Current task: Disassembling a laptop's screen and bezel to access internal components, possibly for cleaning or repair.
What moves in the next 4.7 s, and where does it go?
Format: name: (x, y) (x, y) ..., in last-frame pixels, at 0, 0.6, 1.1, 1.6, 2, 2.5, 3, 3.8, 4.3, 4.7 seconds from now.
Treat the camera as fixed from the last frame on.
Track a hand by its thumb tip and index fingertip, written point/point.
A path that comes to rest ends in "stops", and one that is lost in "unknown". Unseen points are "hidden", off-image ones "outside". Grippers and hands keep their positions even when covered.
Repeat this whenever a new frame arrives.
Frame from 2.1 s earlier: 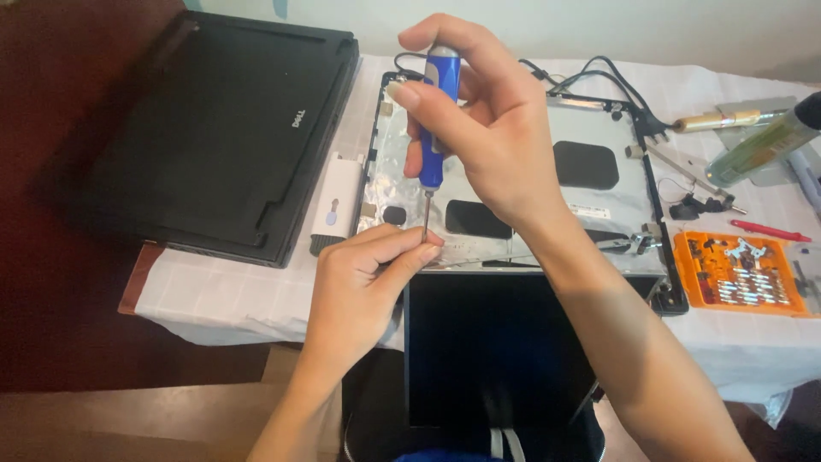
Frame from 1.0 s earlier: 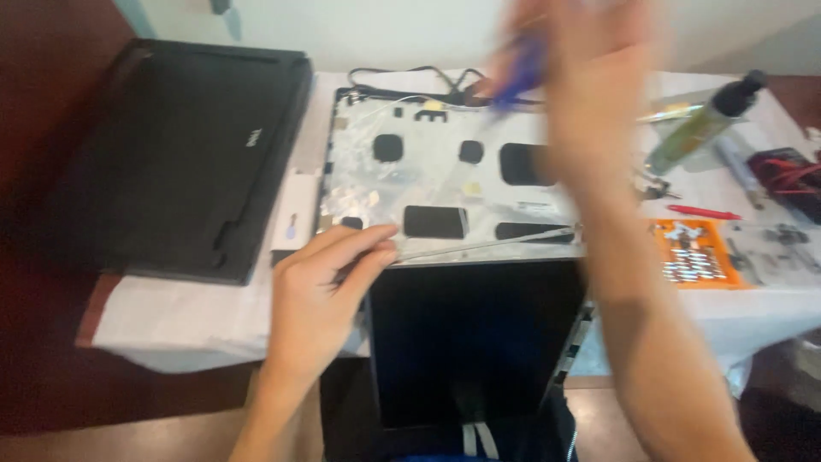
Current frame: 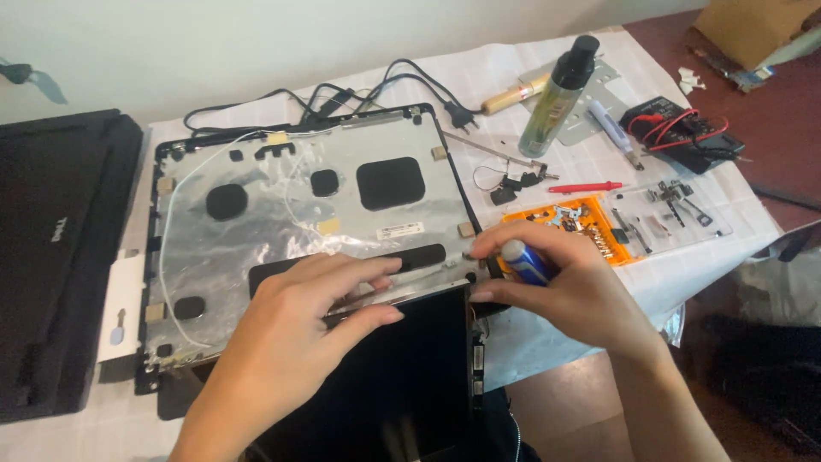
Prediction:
blue-handled screwdriver: (529, 266) (550, 264) (598, 221) (562, 218) (567, 213) (546, 222) (526, 232) (541, 195) (478, 215) (471, 215)
metal screen hinge bracket: (391, 284) (406, 292) (418, 291) (407, 298) (405, 297) (395, 302) (391, 303) (411, 287) (383, 295) (383, 295)
left hand: (393, 316)/(399, 264) (400, 308)/(402, 286) (389, 313)/(389, 296) (372, 324)/(383, 294) (372, 324)/(383, 291) (360, 327)/(371, 296) (359, 327)/(371, 298) (389, 312)/(389, 282) (400, 207)/(387, 187) (385, 195)/(361, 178)
right hand: (477, 297)/(477, 258) (498, 281)/(494, 252) (566, 231)/(556, 226) (555, 216)/(531, 219) (557, 222)/(535, 212) (533, 221)/(519, 214) (553, 225)/(508, 221) (491, 218)/(479, 205) (408, 199)/(398, 210) (406, 182)/(408, 190)

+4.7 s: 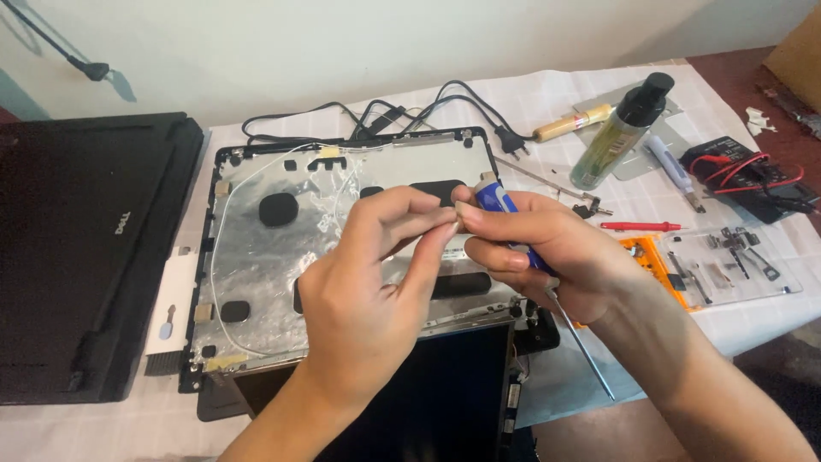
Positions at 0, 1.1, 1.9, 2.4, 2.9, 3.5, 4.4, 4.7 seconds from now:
blue-handled screwdriver: (526, 250) (551, 237) (595, 283) (597, 280) (680, 234) (555, 188) (530, 201) (531, 203)
metal screen hinge bracket: (430, 323) (430, 323) (454, 321) (458, 322) (456, 318) (448, 325) stops
left hand: (448, 227)/(428, 209) (448, 258)/(437, 229) (467, 315)/(492, 303) (472, 320)/(493, 305) (476, 318)/(470, 313) stops
right hand: (462, 210)/(462, 218) (488, 255)/(496, 242) (522, 306)/(535, 284) (526, 302)/(539, 281) (742, 122)/(655, 174) (598, 77)/(550, 105) (570, 103)/(514, 78) (568, 107)/(518, 81)

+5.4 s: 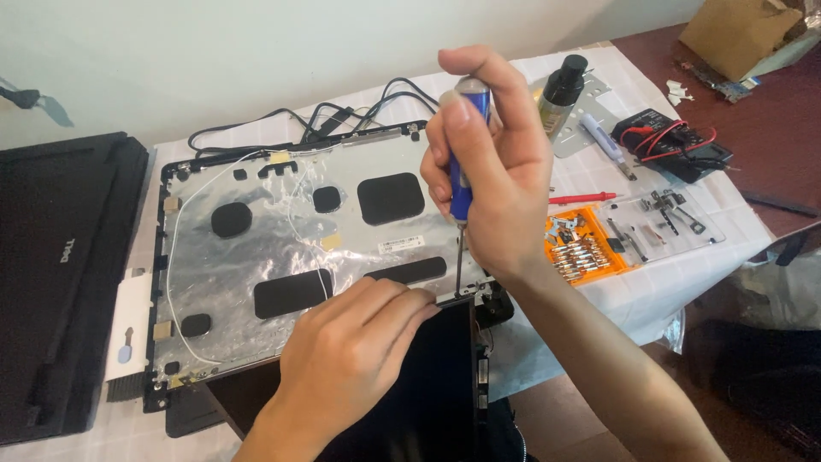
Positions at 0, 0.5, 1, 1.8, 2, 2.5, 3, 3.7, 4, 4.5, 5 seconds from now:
blue-handled screwdriver: (462, 186) (467, 182) (476, 182) (458, 177) (421, 177) (430, 186) (438, 200) (439, 195) (438, 210) (445, 218) (451, 203)
metal screen hinge bracket: (404, 311) (406, 314) (408, 311) (387, 318) (381, 316) (388, 315) (394, 318) (389, 317) stops
left hand: (427, 304)/(424, 304) (457, 285)/(458, 279) (479, 275)/(470, 295) (444, 280)/(455, 291) (440, 278)/(437, 297) (444, 274)/(438, 301) (450, 281)/(439, 304) (460, 281)/(429, 310) (464, 286)/(432, 312) (460, 289)/(443, 311) (458, 288)/(446, 311)
right hand: (455, 106)/(445, 61) (434, 104)/(443, 70) (483, 139)/(472, 49) (426, 147)/(452, 139) (379, 150)/(398, 129) (375, 137)/(387, 131) (407, 54)/(421, 134) (408, 59)/(400, 121) (395, 86)/(446, 146) (412, 83)/(438, 145) (403, 73)/(417, 145)

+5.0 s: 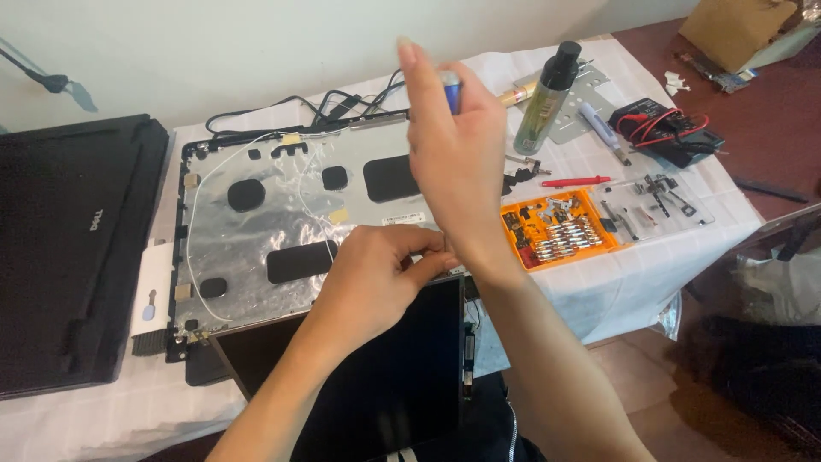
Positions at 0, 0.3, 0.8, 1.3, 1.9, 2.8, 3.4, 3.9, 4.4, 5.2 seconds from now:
blue-handled screwdriver: (449, 167) (438, 182) (420, 162) (424, 158) (437, 159) (380, 173) (354, 169) (325, 202) (312, 215) (303, 224)
metal screen hinge bracket: (391, 286) (392, 282) (392, 283) (391, 283) (389, 282) (403, 283) (410, 286) stops
left hand: (456, 255)/(445, 276) (448, 247)/(454, 254) (441, 246)/(439, 261) (446, 248)/(446, 250) (455, 253)/(454, 234) (440, 245)/(424, 263) (417, 246)/(406, 267) (399, 269)/(397, 274) (381, 274)/(383, 275) (375, 282)/(372, 283)
right hand: (408, 49)/(420, 115) (409, 57)/(429, 122) (446, 205)/(426, 160) (404, 158)/(415, 130) (441, 145)/(407, 143) (440, 261)/(447, 268) (567, 176)/(554, 183) (530, 189)/(532, 196) (557, 200)/(549, 202) (546, 238)/(529, 239)

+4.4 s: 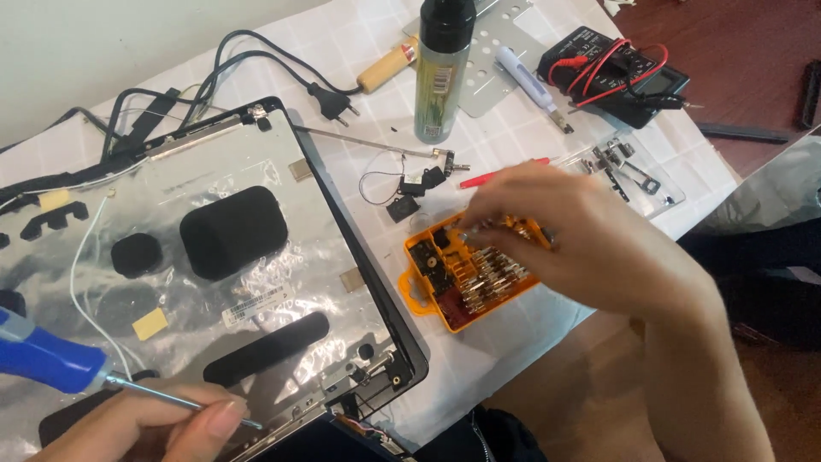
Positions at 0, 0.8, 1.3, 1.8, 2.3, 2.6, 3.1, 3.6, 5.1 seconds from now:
left hand: (236, 406)/(243, 401) (236, 409)/(236, 406) (230, 409)/(233, 411) (224, 421)/(236, 434) (227, 413)/(237, 425) (227, 405)/(231, 409) (232, 398)/(233, 406) (232, 398)/(234, 401) (243, 399)/(244, 398)
right hand: (476, 237)/(467, 236) (471, 291)/(448, 292) (472, 268)/(435, 268) (470, 272)/(435, 259) (450, 281)/(439, 275) (454, 271)/(453, 278) (450, 264)/(443, 275) (451, 259)/(449, 262) (455, 264)/(443, 275)

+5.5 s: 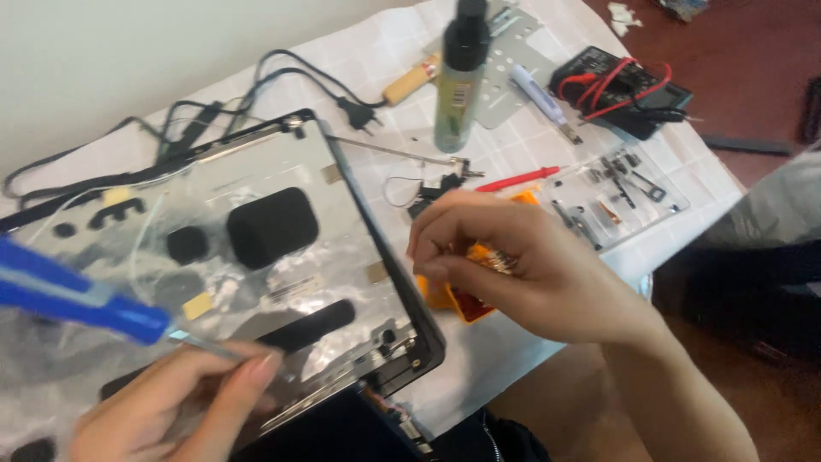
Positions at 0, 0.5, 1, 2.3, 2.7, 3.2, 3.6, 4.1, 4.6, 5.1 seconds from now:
blue-handled screwdriver: (115, 313) outside (51, 389) outside (222, 432) (153, 346) (130, 323) (121, 327) stops
metal screen hinge bracket: (305, 400) (305, 400) (305, 400) (301, 384) (271, 361) (259, 383) (260, 382) (278, 358) stops
left hand: (279, 357)/(287, 366) (155, 379)/(176, 381) (188, 386)/(208, 343) (207, 396)/(210, 395) (196, 332)/(214, 334) (164, 375)/(113, 400) (153, 347)/(129, 334) (275, 404)/(274, 370) (259, 378)/(282, 371) (260, 378)/(281, 366)
right hand: (428, 264)/(427, 280) (271, 319)/(270, 340) (208, 348)/(202, 351) (317, 398)/(294, 373) (265, 329)/(254, 299) (288, 302)/(282, 299) (284, 306)/(273, 282) (292, 322)/(284, 286) (312, 330)/(289, 312) (309, 337)/(289, 315)

